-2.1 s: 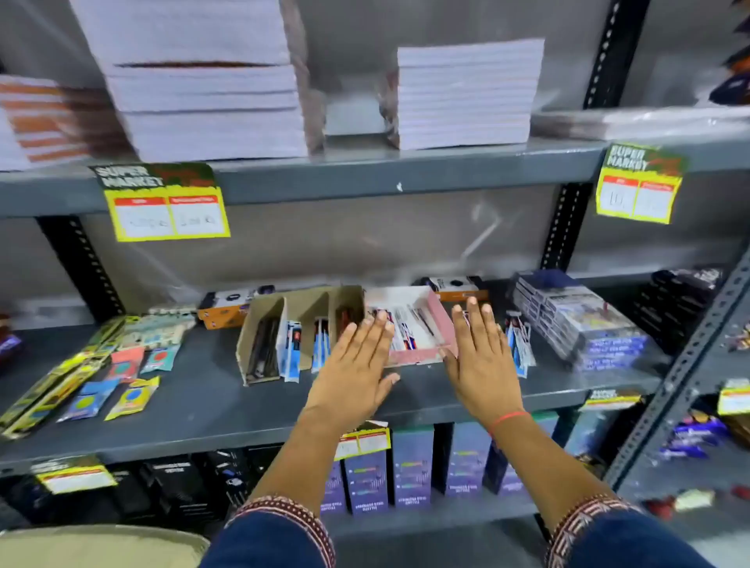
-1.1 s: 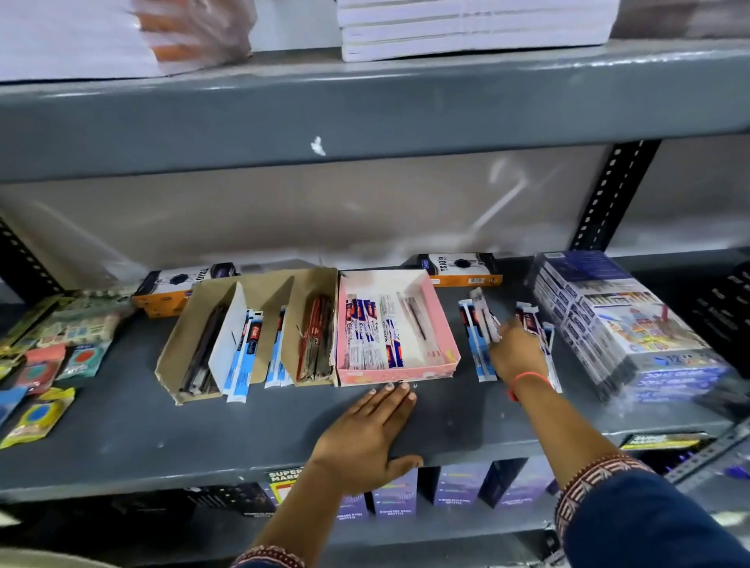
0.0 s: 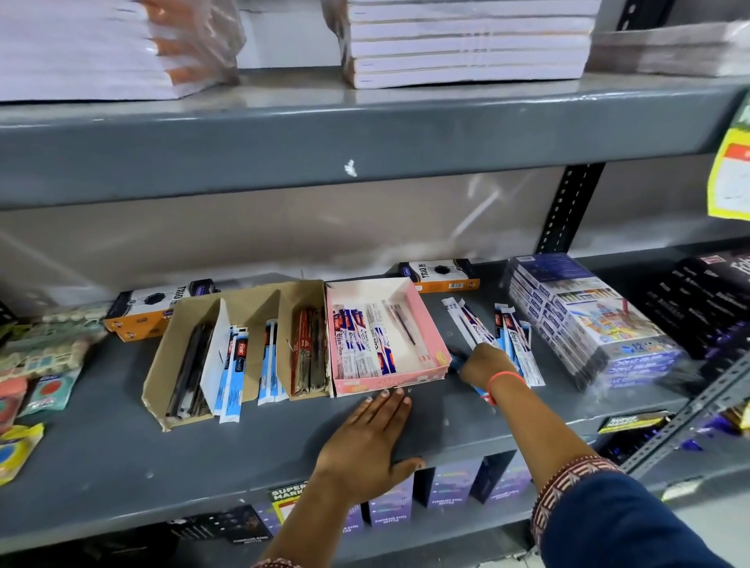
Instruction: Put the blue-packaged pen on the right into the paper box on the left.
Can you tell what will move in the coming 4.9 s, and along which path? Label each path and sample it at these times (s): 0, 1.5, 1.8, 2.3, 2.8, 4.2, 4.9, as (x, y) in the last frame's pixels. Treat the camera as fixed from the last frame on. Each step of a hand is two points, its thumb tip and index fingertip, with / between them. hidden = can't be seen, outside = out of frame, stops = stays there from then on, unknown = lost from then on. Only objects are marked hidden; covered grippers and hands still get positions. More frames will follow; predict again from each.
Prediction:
blue-packaged pen: (471, 379) (507, 330) (455, 338) (255, 378) (248, 360) (254, 367) (254, 367)
white-packaged pen: (523, 348) (523, 348) (523, 348) (523, 348) (523, 348) (520, 337) (507, 333)
left hand: (426, 456)/(413, 389) (422, 450)/(395, 428) (399, 468)/(383, 391) (247, 474)/(232, 474) (235, 497)/(221, 412) (411, 446)/(393, 434) (418, 458)/(410, 395)
right hand: (468, 370)/(473, 371) (499, 371)/(508, 365) (458, 368)/(465, 363) (275, 404)/(259, 401) (260, 395)/(253, 394) (531, 364)/(547, 354) (514, 348)/(510, 348)

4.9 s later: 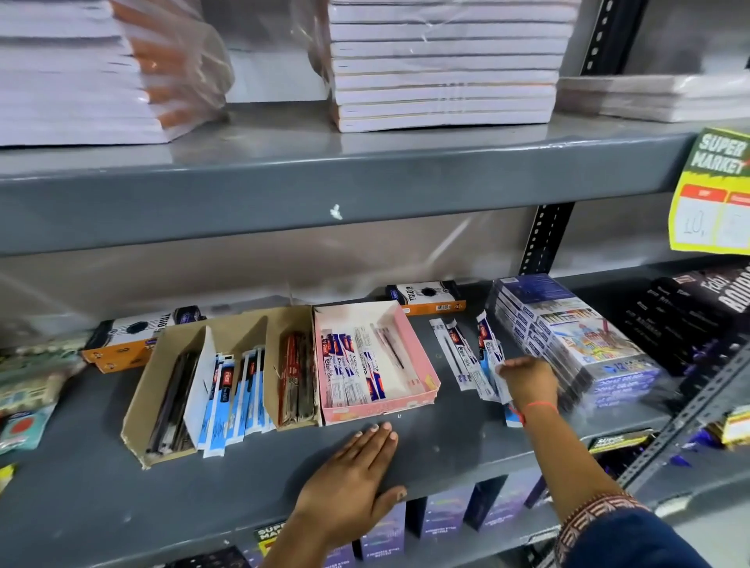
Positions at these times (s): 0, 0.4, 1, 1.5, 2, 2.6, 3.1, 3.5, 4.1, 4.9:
blue-packaged pen: (502, 386) (499, 367) (488, 373) (468, 392) (304, 407) (234, 384) (229, 387) (237, 396) stops
white-packaged pen: (493, 356) (452, 396) stops
left hand: (409, 489)/(399, 422) (408, 486)/(398, 421) (400, 479)/(382, 472) (403, 474)/(381, 445) (328, 492)/(322, 499) (154, 503)/(152, 497) (155, 501)/(152, 497) (238, 501)/(228, 504) (398, 467)/(384, 417) (390, 472)/(385, 417)
right hand: (500, 371)/(497, 370) (512, 382)/(519, 381) (479, 393)/(499, 387) (465, 421)/(481, 415) (325, 428)/(326, 420) (234, 407)/(232, 399) (239, 404)/(233, 390) (276, 400)/(259, 376) (486, 397)/(481, 379) (508, 388)/(496, 386)

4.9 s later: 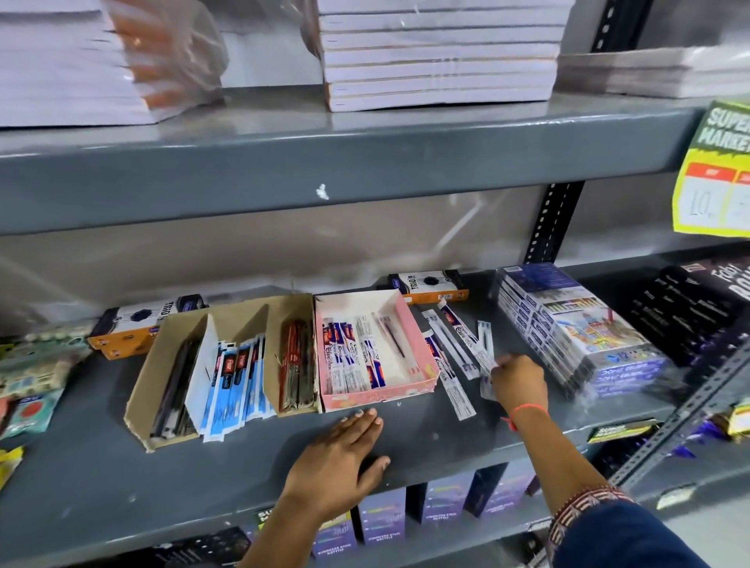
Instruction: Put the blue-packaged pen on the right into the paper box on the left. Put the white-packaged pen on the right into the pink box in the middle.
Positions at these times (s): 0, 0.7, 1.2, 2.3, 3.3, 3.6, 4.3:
blue-packaged pen: (486, 356) (480, 346) (478, 347) (435, 339) (230, 372) (235, 369) (244, 382)
white-packaged pen: (468, 338) (450, 354) (450, 354) (450, 354) (450, 354) (450, 354) hidden
left hand: (387, 458)/(384, 404) (381, 466)/(383, 402) (386, 459)/(383, 404) (355, 478)/(357, 403) (199, 472)/(208, 469) (200, 474)/(211, 469) (364, 459)/(352, 418)
right hand: (509, 377)/(497, 375) (491, 369)/(498, 367) (501, 378)/(497, 368) (448, 382)/(434, 374) (231, 399)/(230, 390) (236, 393)/(239, 388) (424, 336)/(413, 325)

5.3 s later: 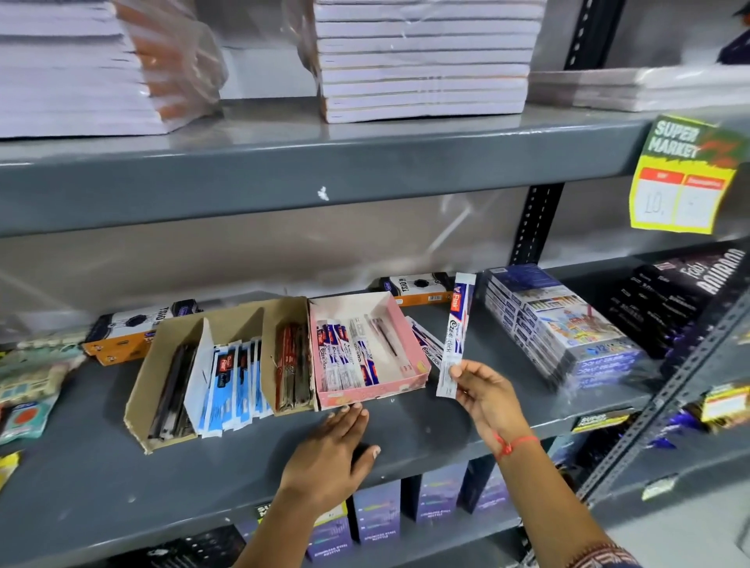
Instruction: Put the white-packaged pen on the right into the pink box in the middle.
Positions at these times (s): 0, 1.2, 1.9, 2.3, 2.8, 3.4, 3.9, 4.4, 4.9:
white-packaged pen: (428, 348) (433, 352) (456, 324) (393, 319) (350, 343) hidden hidden hidden hidden
white-packaged pen: (427, 335) (427, 335) (427, 335) (427, 335) (427, 335) (434, 340) (455, 332) (433, 320) (420, 319)
left hand: (373, 456)/(368, 396) (343, 455)/(336, 404) (335, 459)/(333, 402) (334, 461)/(333, 399) (341, 450)/(335, 402) (336, 456)/(335, 401) (337, 460)/(334, 401) (335, 461)/(334, 402) (345, 440)/(332, 432)
right hand: (449, 377)/(451, 371) (453, 348)/(453, 343) (444, 366)/(451, 360) (394, 356)/(394, 353) (357, 365)/(351, 369) (468, 365)/(461, 358) (492, 365)/(488, 376) (449, 359)/(447, 357) (427, 354)/(421, 355)

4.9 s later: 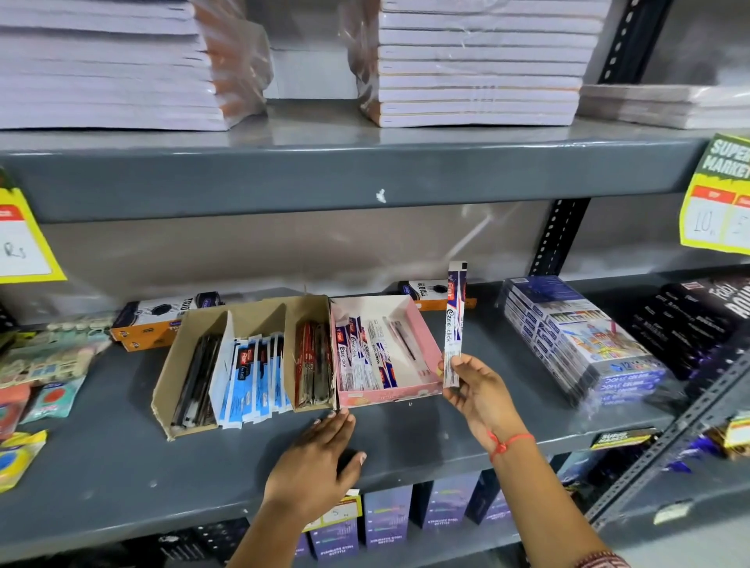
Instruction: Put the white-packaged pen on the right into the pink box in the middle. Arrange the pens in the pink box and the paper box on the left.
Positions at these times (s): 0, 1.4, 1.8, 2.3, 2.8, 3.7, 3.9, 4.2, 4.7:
white-packaged pen: (454, 324) (373, 343) (372, 342) hidden hidden hidden hidden hidden hidden
left hand: (365, 440)/(349, 432) (364, 455)/(358, 398) (364, 461)/(355, 440) (362, 457)/(354, 431) (362, 449)/(357, 415) (364, 462)/(359, 434) (359, 445)/(357, 433) (363, 463)/(356, 434) (361, 462)/(353, 433)
right hand: (449, 360)/(445, 360) (389, 369)/(387, 369) (390, 363)/(387, 366) (385, 361)/(390, 359) (414, 325)/(417, 330) (381, 316)/(375, 317) (383, 319)/(373, 323) (414, 335)/(411, 331) (412, 351)/(410, 334)

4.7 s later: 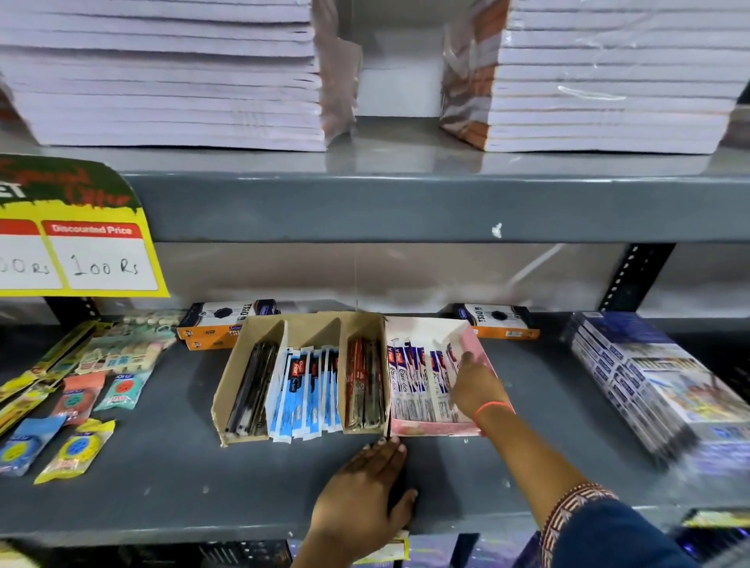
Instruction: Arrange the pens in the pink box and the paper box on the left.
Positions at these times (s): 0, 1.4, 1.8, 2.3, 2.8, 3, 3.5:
left hand: (413, 500)/(403, 465) (415, 471)/(410, 473) (422, 489)/(415, 489) (393, 487)/(384, 433) (268, 491)/(278, 486) (265, 492)/(279, 487) (270, 499)/(277, 490)
right hand: (470, 382)/(467, 363) (412, 399)/(420, 367) (414, 397)/(426, 365) (398, 363)/(418, 329) (288, 437)/(294, 397) (289, 419)/(295, 390) (292, 435)/(294, 383)

